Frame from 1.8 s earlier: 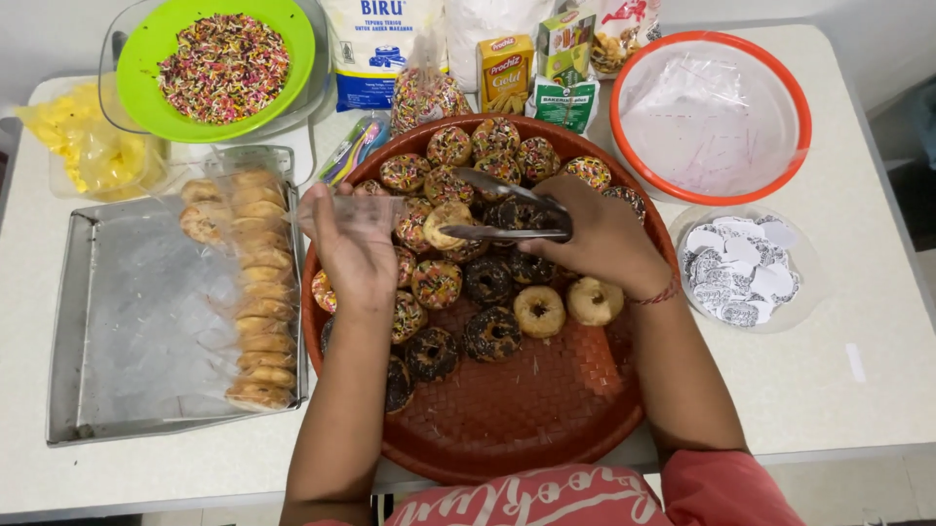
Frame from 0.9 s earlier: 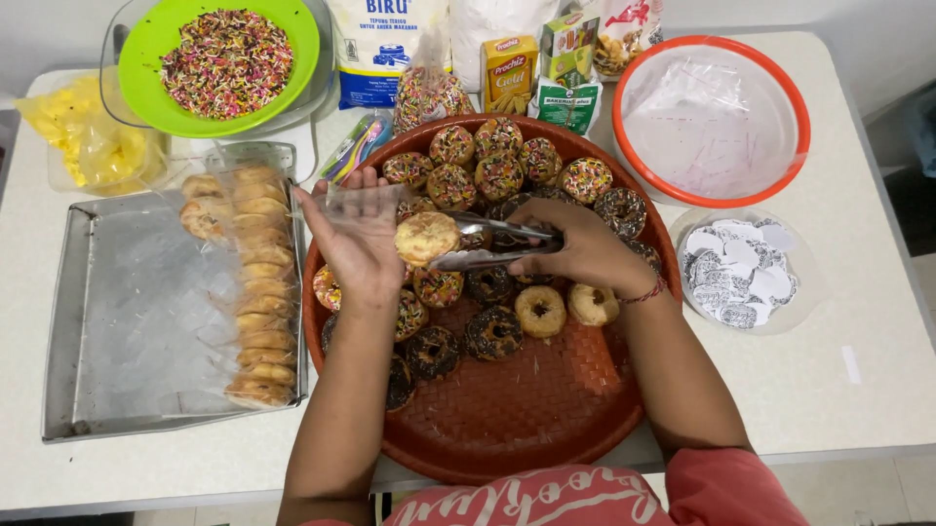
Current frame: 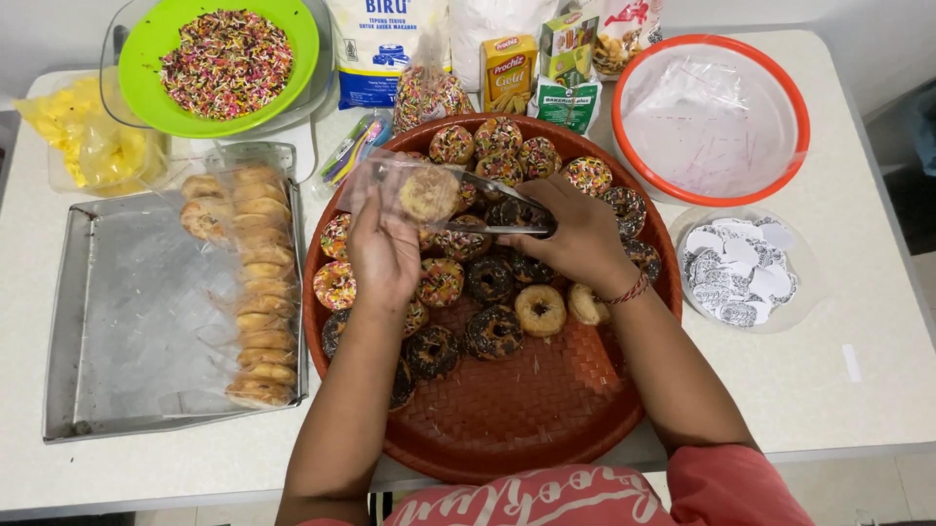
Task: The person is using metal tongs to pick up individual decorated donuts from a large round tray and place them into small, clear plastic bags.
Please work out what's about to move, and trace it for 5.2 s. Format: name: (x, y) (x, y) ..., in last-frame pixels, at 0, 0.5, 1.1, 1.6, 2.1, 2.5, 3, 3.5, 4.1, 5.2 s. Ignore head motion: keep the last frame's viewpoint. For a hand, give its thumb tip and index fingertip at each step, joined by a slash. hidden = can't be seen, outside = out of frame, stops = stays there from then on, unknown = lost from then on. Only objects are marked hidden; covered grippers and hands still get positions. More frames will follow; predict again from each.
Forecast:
metal tongs: (494, 209) (495, 208) (497, 206) (508, 203) (510, 204) (506, 207) (520, 197) (514, 194) (506, 217) (529, 238)
pale cheese-topped donut: (429, 193) (423, 188) (417, 183) (426, 177) (426, 182) (423, 188) (179, 251) (157, 261) (206, 228) (210, 231)
small clear plastic bag: (409, 188) (409, 186) (412, 183) (435, 179) (439, 185) (441, 191) (194, 246) (171, 266) (211, 236) (213, 233)
left hand: (366, 188)/(365, 162) (408, 187)/(370, 154) (420, 189)/(381, 157) (397, 180)/(379, 156) (424, 194)/(403, 157) (429, 196)/(416, 166) (180, 277)/(163, 247) (157, 276)/(139, 284) (213, 243)/(189, 222) (330, 265)/(319, 227)
right hand: (505, 238)/(519, 189) (507, 241)/(521, 188) (505, 236)/(521, 191) (518, 226)/(532, 183) (517, 229)/(530, 186) (518, 232)/(527, 189) (525, 229)/(541, 171) (522, 228)/(539, 171) (525, 246)/(530, 196) (647, 169)/(653, 145)

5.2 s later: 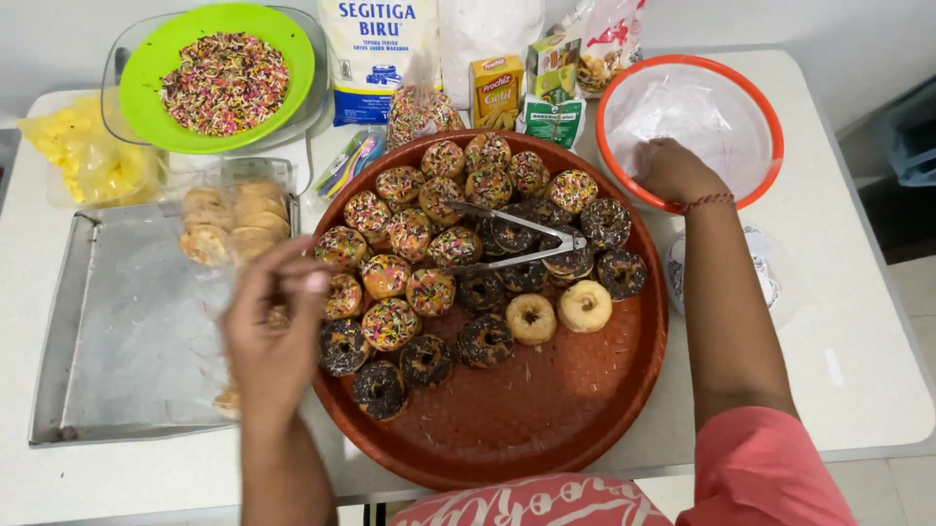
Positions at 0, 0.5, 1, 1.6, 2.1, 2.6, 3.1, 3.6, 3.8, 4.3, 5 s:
metal tongs: (515, 238) (515, 238) (515, 238) (515, 238) (515, 238) (495, 242) (499, 226) (498, 206) (499, 220) (486, 176) (462, 211)
small clear plastic bag: hidden (657, 113) (501, 233) (486, 216) (449, 203) (441, 200) (422, 185) (458, 206) (482, 220) (469, 169) (441, 206)
left hand: (322, 275)/(311, 238) (409, 241)/(410, 207) (487, 236)/(476, 195) (480, 230)/(473, 209) (446, 206)/(444, 204) (423, 193)/(435, 213) (402, 184)/(412, 186) (436, 204)/(443, 201) (468, 227)/(473, 210) (478, 231)/(362, 151) (384, 192)/(391, 158)
right hand: (631, 182)/(636, 159) (662, 117)/(663, 123) (516, 218)/(499, 222) (518, 198)/(514, 215) (669, 139)/(660, 132) (485, 287)/(489, 206) (519, 257)/(517, 203) (522, 229)/(521, 200) (519, 242)/(513, 214) (520, 207)/(518, 178) (475, 251)/(485, 202)

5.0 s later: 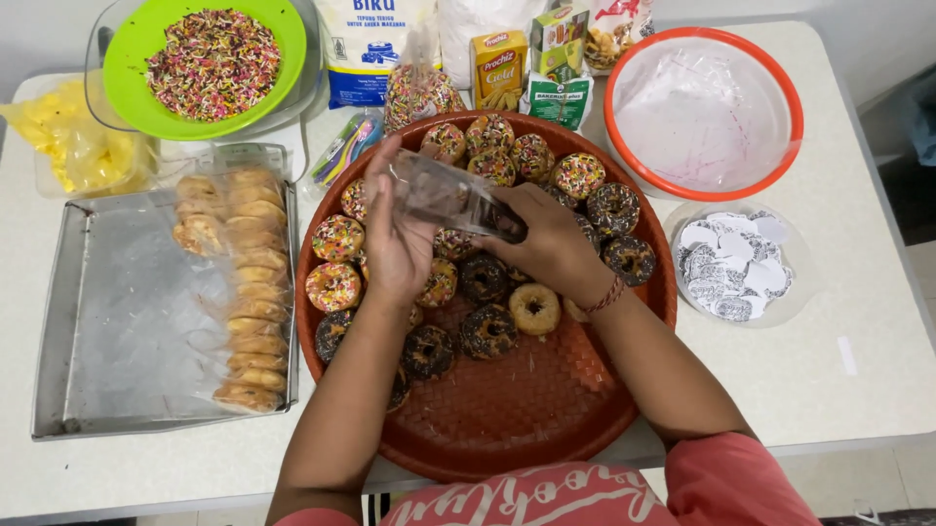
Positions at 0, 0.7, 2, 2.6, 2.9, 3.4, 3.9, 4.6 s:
metal tongs: (465, 202) (465, 197) (611, 324) (602, 322) (555, 249) (494, 232) (496, 223) (497, 216)
plain golden ring donut: (534, 308) (534, 308) (534, 308) (539, 309) (488, 234) (445, 222) (441, 213) (437, 199)
small clear plastic bag: (443, 193) (450, 192) (395, 210) (398, 210) (392, 209) (386, 202) (380, 200) (388, 199)
left hand: (383, 179)/(390, 142) (462, 203)/(452, 174) (348, 182)/(355, 182) (351, 182)/(361, 182) (344, 180)/(353, 181) (334, 175)/(347, 179) (324, 173)/(342, 176) (330, 176)/(346, 168)
right hand: (479, 240)/(489, 188) (461, 240)/(473, 195) (628, 357)/(627, 298) (623, 355)/(625, 294) (566, 287)/(590, 234) (516, 266)/(528, 209) (515, 249)/(527, 205) (511, 247)/(521, 203)

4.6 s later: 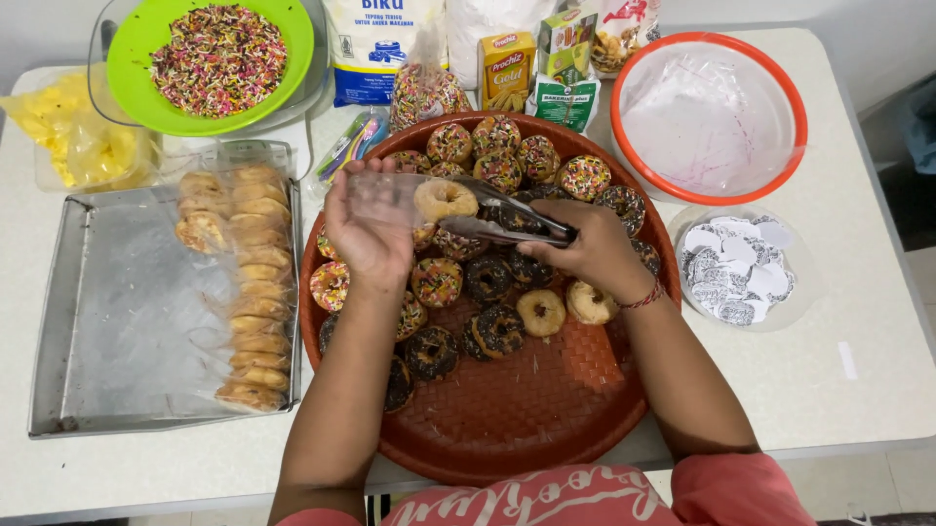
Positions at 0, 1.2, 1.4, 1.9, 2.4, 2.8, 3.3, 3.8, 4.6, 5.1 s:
plain golden ring donut: (445, 200) (441, 194) (441, 191) (442, 187) (441, 189) (441, 192) (414, 182) stops
small clear plastic bag: (395, 199) (426, 191) (429, 188) (430, 182) (437, 186) (436, 189) (420, 182) (429, 180) (441, 184) (445, 183)
left hand: (337, 175)/(354, 167) (399, 178)/(383, 146) (409, 179)/(395, 141) (421, 175)/(396, 148) (425, 179)/(398, 155) (422, 182)/(394, 161) (401, 174)/(378, 154) (414, 175)/(390, 154) (425, 182)/(404, 162) (441, 187)/(417, 165)

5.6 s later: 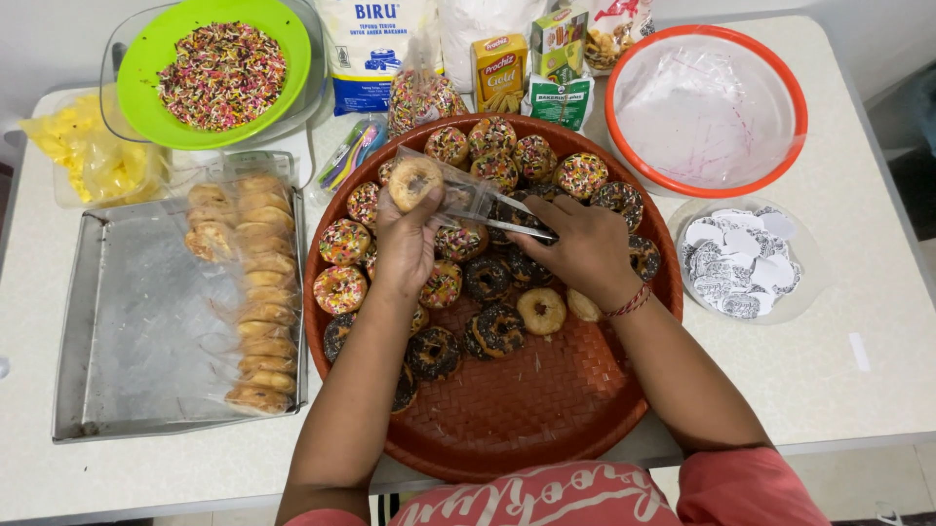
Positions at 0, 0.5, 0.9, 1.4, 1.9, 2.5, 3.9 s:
plain golden ring donut: (415, 183) (392, 180) (394, 173) (405, 175) (403, 181) (94, 262) (213, 266)
small clear plastic bag: (440, 187) (419, 184) (419, 185) (421, 194) (424, 190) (110, 264) (218, 273)
left hand: (436, 189)/(411, 175) (413, 184)/(384, 172) (413, 182)/(384, 167) (419, 180)/(394, 162) (411, 187)/(396, 184) (92, 276)/(43, 240) (183, 226)/(192, 184)
right hand: (514, 234)/(526, 202) (515, 238)/(529, 200) (513, 240)/(531, 189) (513, 226)/(532, 181) (519, 220)/(530, 188) (517, 224)/(527, 192) (517, 228)/(525, 196)

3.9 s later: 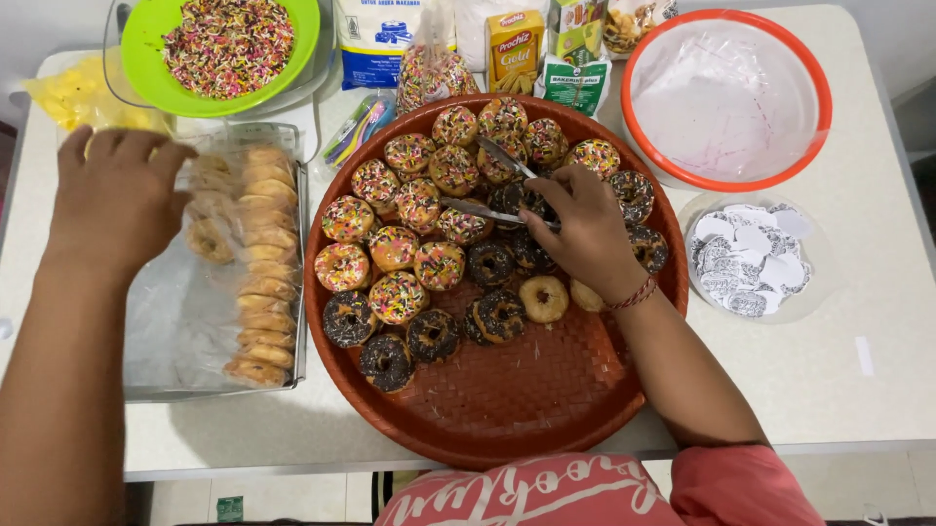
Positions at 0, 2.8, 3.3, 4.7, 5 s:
metal tongs: (505, 190) (525, 201) stops
small clear plastic bag: hidden hidden hidden (508, 193) (485, 188)
left hand: (184, 198)/(194, 156) (409, 174)/(386, 141) (410, 173)/(388, 143) (484, 191)/(478, 200) (480, 187)/(479, 177)
right hand: (521, 215)/(531, 183) (900, 95)/(869, 67) (689, 136)/(680, 134) (553, 150)/(548, 154) (660, 113)/(633, 108)

